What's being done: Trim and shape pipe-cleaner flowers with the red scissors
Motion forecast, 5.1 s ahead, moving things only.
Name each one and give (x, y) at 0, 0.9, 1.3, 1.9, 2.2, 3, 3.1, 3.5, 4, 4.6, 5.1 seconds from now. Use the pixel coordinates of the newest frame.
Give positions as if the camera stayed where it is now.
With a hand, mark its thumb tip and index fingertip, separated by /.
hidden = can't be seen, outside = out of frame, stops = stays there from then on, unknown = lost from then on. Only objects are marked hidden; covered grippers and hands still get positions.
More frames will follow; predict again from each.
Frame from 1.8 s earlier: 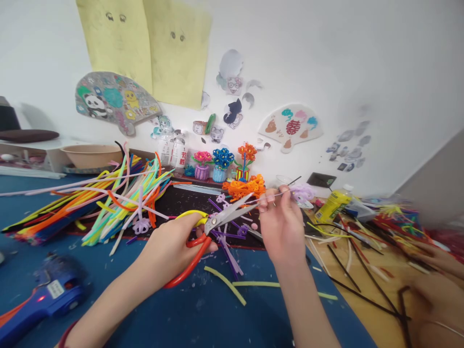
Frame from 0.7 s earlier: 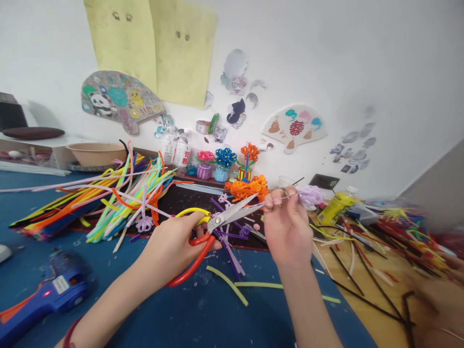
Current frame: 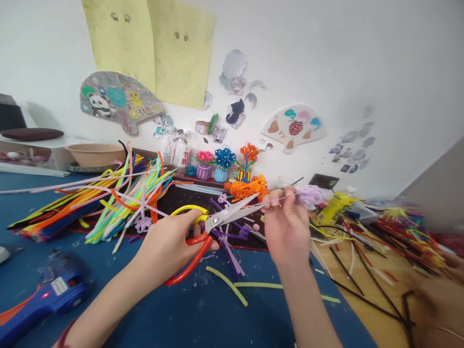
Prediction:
red and yellow scissors: (211, 222) (213, 224) (213, 226) (214, 226) (214, 226) (213, 228) (213, 228) (213, 229) (204, 215) (192, 214) (200, 220)
lilac pipe-cleaner flower: (308, 196) (307, 197) (307, 197) (307, 197) (307, 197) (307, 197) (307, 197) (307, 197) (297, 193) (267, 193) (252, 200)
left hand: (210, 240)/(195, 237) (216, 243)/(200, 242) (216, 246)/(202, 244) (215, 246)/(197, 244) (212, 243)/(198, 243) (215, 247)/(197, 245) (215, 249)/(197, 246) (215, 248)/(192, 250) (204, 235)/(193, 232) (215, 224)/(208, 234) (217, 230)/(207, 241)
right hand: (288, 194)/(289, 198) (290, 195)/(290, 201) (291, 192)/(291, 200) (292, 193)/(291, 200) (293, 193)/(292, 200) (292, 193)/(292, 199) (292, 193)/(292, 199) (292, 193)/(291, 199) (283, 191)/(282, 195) (252, 197)/(253, 206) (237, 204)/(238, 213)

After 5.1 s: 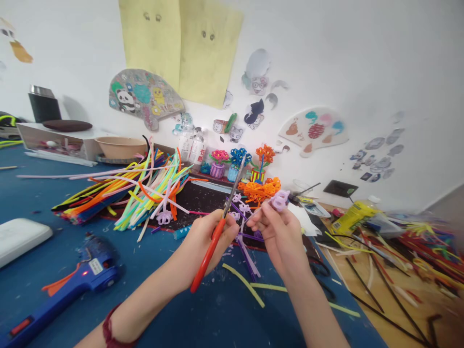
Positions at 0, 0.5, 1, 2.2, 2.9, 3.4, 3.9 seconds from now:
lilac pipe-cleaner flower: (278, 201) (271, 197) (277, 198) (268, 192) (281, 189) (286, 189) (283, 193)
left hand: (241, 227)/(230, 237) (243, 230)/(231, 242) (246, 226)/(229, 248) (248, 232)/(229, 250) (236, 219)/(225, 230) (230, 232)/(214, 233) (233, 236)/(210, 239)
right hand: (263, 203)/(263, 212) (263, 204)/(261, 209) (265, 205)/(261, 206) (262, 211)/(261, 213) (251, 217)/(251, 221) (257, 213)/(257, 221) (253, 216)/(251, 223)

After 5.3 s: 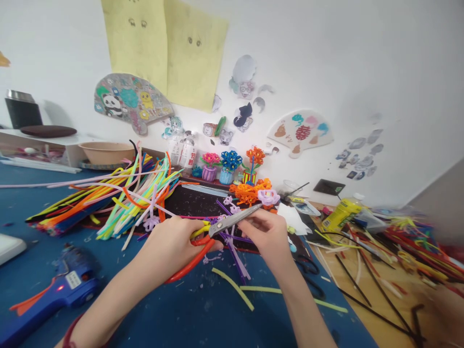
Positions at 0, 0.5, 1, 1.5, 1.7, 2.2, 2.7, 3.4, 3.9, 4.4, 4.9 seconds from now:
red and yellow scissors: (215, 229) (211, 224) (203, 211) (201, 213) (202, 215) (198, 211) (199, 211) (215, 225) stops
lilac pipe-cleaner flower: (268, 197) (266, 190) (274, 191) (262, 193) (262, 193) (263, 196) (274, 199) (287, 196) stops
left hand: (220, 243)/(196, 250) (219, 236)/(198, 246) (216, 218)/(209, 234) (223, 224)/(209, 247) (223, 227)/(206, 247) (221, 221)/(206, 242) (215, 215)/(206, 224) (220, 236)/(199, 239) (221, 237)/(196, 240) (220, 237)/(196, 241) (221, 241)/(194, 244)
right hand: (239, 222)/(239, 229) (241, 217)/(242, 223) (243, 214)/(242, 218) (233, 219)/(235, 223) (250, 208)/(248, 210) (233, 216)/(228, 219) (262, 202)/(261, 205) (276, 197)/(274, 199) stops

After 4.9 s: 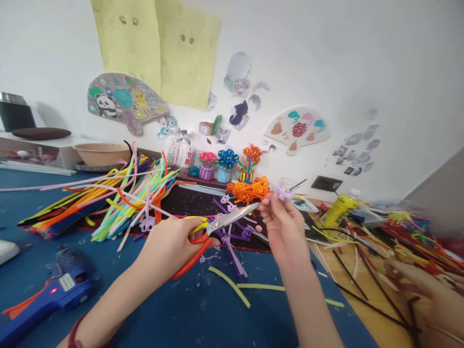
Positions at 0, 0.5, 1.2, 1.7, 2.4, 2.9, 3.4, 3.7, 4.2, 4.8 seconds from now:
red and yellow scissors: (212, 227) (212, 228) (208, 217) (213, 221) (214, 224) (214, 225) (214, 226) (212, 221) (212, 221) (214, 225)
lilac pipe-cleaner flower: (282, 193) (282, 193) (286, 191) (293, 191) (297, 192) stops
left hand: (216, 240)/(189, 243) (217, 241)/(190, 245) (211, 230)/(193, 239) (213, 233)/(202, 223) (215, 237)/(199, 239) (215, 238)/(197, 241) (208, 237)/(192, 241) (212, 235)/(199, 239) (212, 232)/(198, 233) (211, 237)/(197, 240)
right hand: (272, 194)/(270, 198) (272, 195)/(270, 197) (276, 193)/(273, 196) (282, 192)/(277, 198) (286, 192)/(282, 197) stops

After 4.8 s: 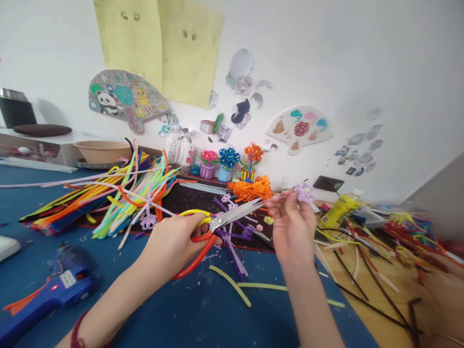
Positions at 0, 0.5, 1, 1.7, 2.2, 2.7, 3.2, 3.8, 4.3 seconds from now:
red and yellow scissors: (215, 223) (216, 224) (214, 221) (215, 224) (214, 224) (215, 225) (212, 219) (211, 214) (215, 221)
lilac pipe-cleaner flower: (303, 192) (304, 192) (304, 192) (305, 195) (306, 196) (306, 196) (301, 192) (290, 188) (286, 189)
left hand: (213, 236)/(198, 239) (211, 236)/(196, 240) (214, 234)/(199, 239) (215, 237)/(197, 242) (215, 237)/(195, 241) (216, 240)/(194, 240) (215, 234)/(196, 241) (211, 230)/(199, 218) (211, 235)/(198, 225)
right hand: (291, 193)/(285, 197) (291, 193)/(285, 197) (290, 192)/(284, 197) (289, 193)/(282, 197) (290, 193)/(285, 197) (293, 192)/(286, 196) (287, 191)/(282, 197) (283, 191)/(280, 201) (281, 193)/(278, 201)

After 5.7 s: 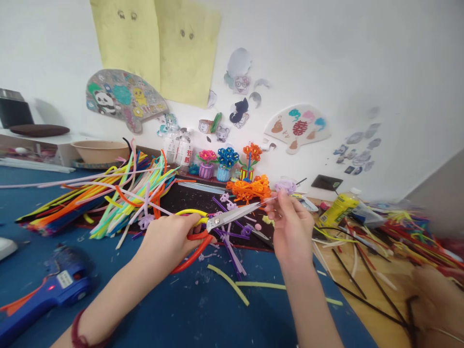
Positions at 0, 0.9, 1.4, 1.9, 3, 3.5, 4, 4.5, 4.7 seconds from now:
red and yellow scissors: (212, 223) (208, 212) (205, 211) (210, 219) (212, 221) (213, 221) (213, 223) stops
left hand: (210, 236)/(192, 237) (207, 227)/(197, 223) (206, 222)/(192, 225) (211, 228)/(195, 220) (210, 232)/(194, 229) (211, 234)/(201, 224) (210, 234)/(199, 232) (211, 237)/(196, 237) (214, 239)/(197, 237)

